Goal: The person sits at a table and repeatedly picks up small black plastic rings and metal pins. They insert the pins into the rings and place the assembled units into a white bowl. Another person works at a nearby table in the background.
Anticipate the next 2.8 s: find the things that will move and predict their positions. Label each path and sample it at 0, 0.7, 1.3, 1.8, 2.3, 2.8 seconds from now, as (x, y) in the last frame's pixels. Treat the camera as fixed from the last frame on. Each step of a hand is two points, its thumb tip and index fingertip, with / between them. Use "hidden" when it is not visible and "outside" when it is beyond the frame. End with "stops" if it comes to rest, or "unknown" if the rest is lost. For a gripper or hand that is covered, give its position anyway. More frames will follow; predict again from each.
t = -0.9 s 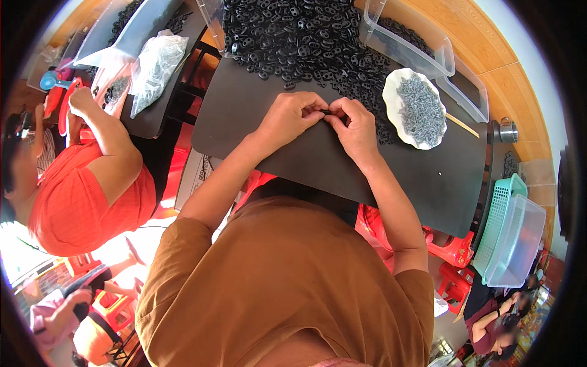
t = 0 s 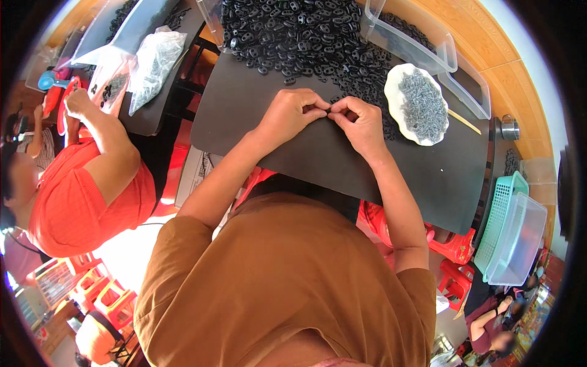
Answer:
left hand: (322, 112)/(325, 106) (320, 115)/(321, 112) (320, 107)/(323, 100) (339, 102)/(337, 94) (334, 98)/(337, 93) (334, 98)/(337, 93)
right hand: (332, 115)/(334, 110) (332, 115)/(333, 115) (415, 41)/(419, 32) (405, 101)/(404, 99) (408, 100)/(409, 96) (406, 108)/(409, 107)

